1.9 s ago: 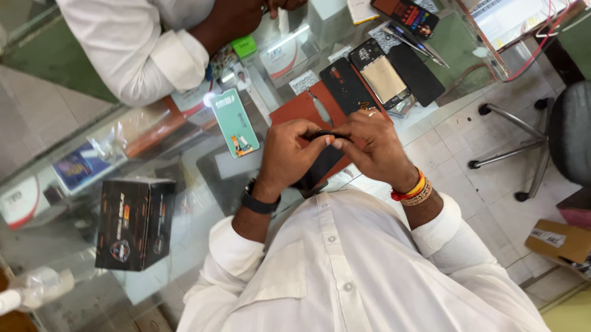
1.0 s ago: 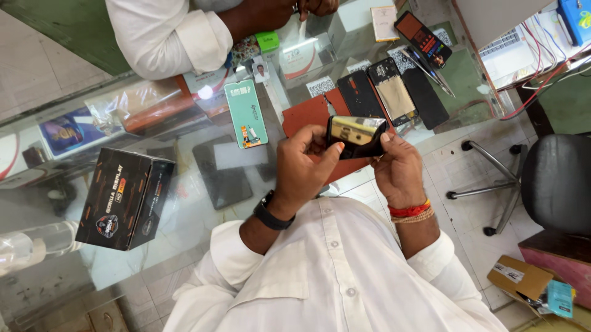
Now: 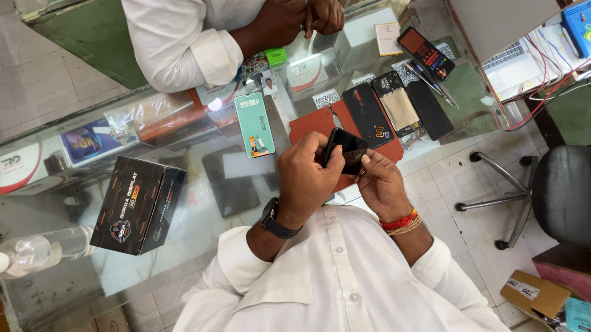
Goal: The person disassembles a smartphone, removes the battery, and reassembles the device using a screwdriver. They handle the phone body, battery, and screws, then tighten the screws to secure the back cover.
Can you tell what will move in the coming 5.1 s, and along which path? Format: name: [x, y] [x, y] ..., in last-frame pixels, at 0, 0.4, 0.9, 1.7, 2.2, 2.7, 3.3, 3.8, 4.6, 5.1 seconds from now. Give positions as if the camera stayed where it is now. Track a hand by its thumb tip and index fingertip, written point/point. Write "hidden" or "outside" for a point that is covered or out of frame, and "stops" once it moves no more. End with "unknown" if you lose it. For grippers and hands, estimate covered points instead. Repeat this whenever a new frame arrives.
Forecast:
opened smartphone body: [346, 151] [334, 144] [341, 155] [340, 159] [333, 156] [332, 157] [330, 156] [325, 155] stops
left hand: [338, 146]/[326, 149] [307, 134]/[306, 129] [315, 152]/[320, 149] [311, 164]/[311, 165] [302, 158]/[308, 153] [324, 182]/[323, 162] [358, 201]/[360, 166] [358, 198]/[349, 167] [313, 175]/[308, 159] [309, 177]/[308, 160]
right hand: [366, 155]/[354, 151] [366, 156]/[370, 148] [361, 167]/[366, 160] [357, 180]/[368, 163] [356, 171]/[364, 162] [367, 177]/[363, 161] [378, 168]/[363, 159] [335, 159]/[323, 156] [330, 165]/[338, 156] [328, 166]/[333, 164]

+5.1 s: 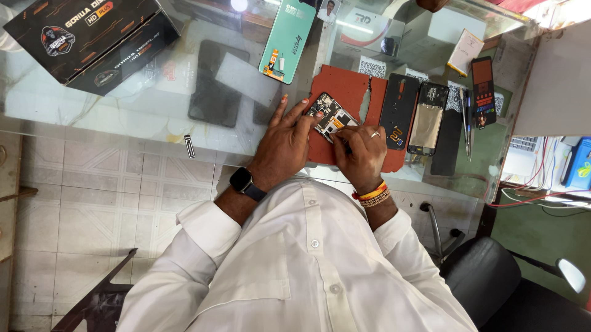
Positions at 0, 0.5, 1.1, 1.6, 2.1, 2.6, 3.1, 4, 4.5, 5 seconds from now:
right hand: [332, 134]/[338, 135] [333, 133]/[330, 125] stops

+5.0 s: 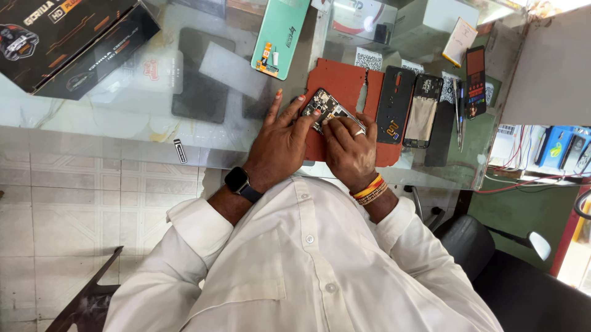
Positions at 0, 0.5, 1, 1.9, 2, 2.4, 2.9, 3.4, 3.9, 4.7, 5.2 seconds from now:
opened smartphone body: [332, 113] [329, 115] [327, 114] [337, 121] [336, 121] [331, 123] [336, 124] [337, 124] [342, 126] [338, 127] [335, 127]
small orange flex cable with sensor: [392, 130] [392, 130] [392, 130] [392, 130] [392, 130] [392, 130] [392, 130] [392, 130] [392, 131] [329, 118] [315, 115]
left hand: [302, 131]/[315, 110] [303, 130]/[315, 111] [304, 131]/[316, 111] [318, 149]/[331, 141] [319, 148]/[334, 140] [329, 165]/[335, 135] [334, 170]/[329, 130] [335, 162]/[325, 129] [308, 128]/[315, 108] [307, 124]/[305, 122] [301, 130]/[299, 127]
right hand: [331, 132]/[324, 122] [331, 133]/[326, 122] [326, 134]/[324, 123] [351, 147]/[343, 140] [350, 144]/[340, 136] [341, 138]/[329, 127] [372, 124]/[360, 106] [411, 122]/[413, 119] [394, 126]/[398, 125] [335, 117]/[335, 114] [316, 114]/[315, 110]

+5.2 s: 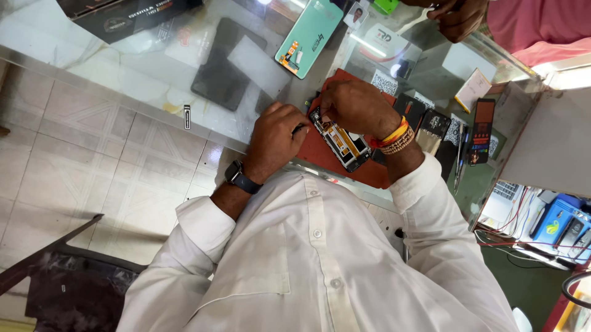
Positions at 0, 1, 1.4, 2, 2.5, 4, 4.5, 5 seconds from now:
left hand: [306, 129]/[305, 126] [307, 138]/[307, 132] [313, 149]/[305, 145] [311, 148]/[303, 149] [314, 150]/[305, 149] [310, 149]/[307, 147] [319, 146]/[309, 145] [316, 144]/[308, 141]
right hand: [324, 119]/[324, 115] [332, 119]/[330, 118] [327, 116]/[329, 113] [326, 115]/[330, 112] [324, 114]/[326, 111] [318, 122]/[317, 113] [320, 120]/[324, 107] [397, 131]/[404, 129]

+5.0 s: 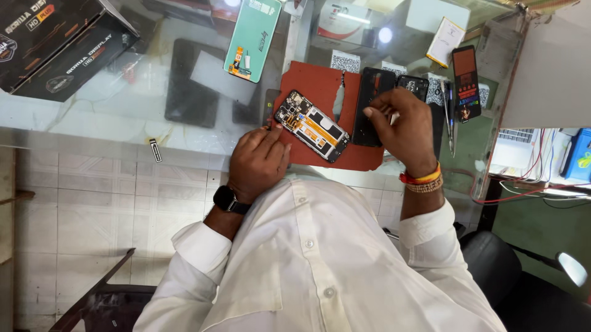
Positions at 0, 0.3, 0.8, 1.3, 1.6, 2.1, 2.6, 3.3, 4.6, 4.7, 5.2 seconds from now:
opened smartphone body: [311, 126] [315, 127] [320, 127] [324, 134] [324, 134] [324, 134] [324, 134] [324, 134] [324, 134] [324, 134] [303, 133]
black phone midframe with shiny panel: [413, 89] [413, 89] [413, 89] [406, 114] [413, 113] [391, 111] [330, 117] [319, 121] [297, 130] [284, 134] [212, 143]
left hand: [289, 144]/[280, 143] [298, 151]/[295, 131] [298, 148]/[296, 129] [270, 141]/[263, 133] [268, 142]/[263, 134] [286, 143]/[285, 128] [309, 123]/[311, 115] [274, 105]/[276, 90] [272, 136]/[266, 117] [264, 136]/[256, 116] [187, 135]/[177, 115]
right hand: [367, 110]/[374, 106] [416, 114]/[423, 116] [432, 123]/[440, 126] [414, 133]/[419, 137] [430, 129]/[432, 133] [416, 130]/[417, 134] [362, 132]/[362, 132] [325, 154]/[350, 122] [305, 162]/[326, 125] [304, 173]/[323, 127] [293, 122]/[288, 121]

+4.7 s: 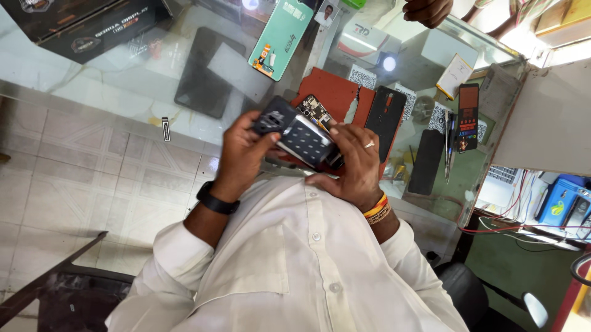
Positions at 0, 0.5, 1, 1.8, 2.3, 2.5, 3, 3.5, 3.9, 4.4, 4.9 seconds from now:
opened smartphone body: [319, 119] [313, 137] [314, 140] [318, 132] stops
black phone midframe with shiny panel: [297, 134] [224, 131] [226, 129] [223, 125] [220, 121] [218, 119] [205, 107] [215, 107] stops
small orange flex cable with sensor: hidden hidden hidden [307, 127] [305, 123] [316, 120] [338, 96] stops
white phone battery with yellow edge: [453, 76] [453, 76] [453, 76] [453, 76] [453, 76] [453, 76] [453, 76] [453, 76] [451, 73] [450, 85] [349, 159]
left hand: [276, 133]/[272, 112] [202, 118]/[195, 97] [206, 116]/[197, 96] [199, 114]/[190, 94] [197, 111]/[186, 93] [195, 110]/[184, 91] [187, 100]/[169, 85] [271, 140]/[268, 114] [299, 166]/[297, 145] [320, 175]/[330, 174] [331, 162]/[337, 164]
right hand: [311, 173]/[339, 131] [307, 124]/[303, 122] [304, 124]/[302, 125] [320, 120]/[318, 112] [318, 127]/[318, 122] [325, 125]/[327, 120] [360, 95]/[365, 94] [469, 126]/[474, 126] [447, 83]/[464, 38] [470, 93]/[470, 96] [347, 184]/[350, 183]

